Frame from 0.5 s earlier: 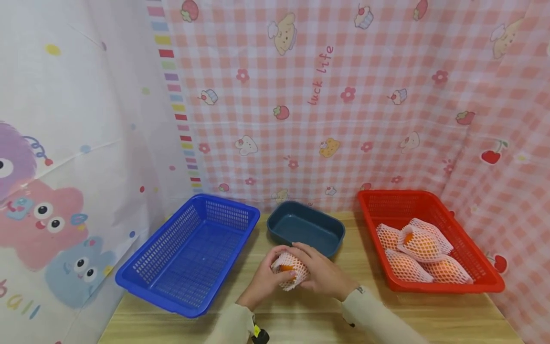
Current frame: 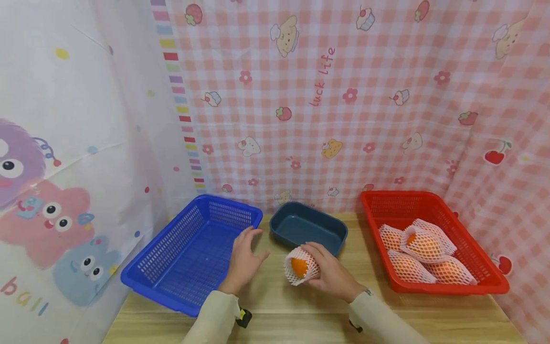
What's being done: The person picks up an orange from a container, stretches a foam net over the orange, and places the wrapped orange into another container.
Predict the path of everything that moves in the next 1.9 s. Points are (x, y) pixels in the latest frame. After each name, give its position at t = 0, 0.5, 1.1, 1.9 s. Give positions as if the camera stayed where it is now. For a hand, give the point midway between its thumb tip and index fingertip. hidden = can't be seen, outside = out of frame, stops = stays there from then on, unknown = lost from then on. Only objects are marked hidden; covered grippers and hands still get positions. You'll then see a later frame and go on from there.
orange: (301, 267) (309, 262) (363, 223) (393, 232)
white foam net: (302, 266) (310, 262) (364, 223) (391, 231)
left hand: (266, 238) (248, 239) stops
right hand: (300, 260) (308, 257) (360, 222) (388, 229)

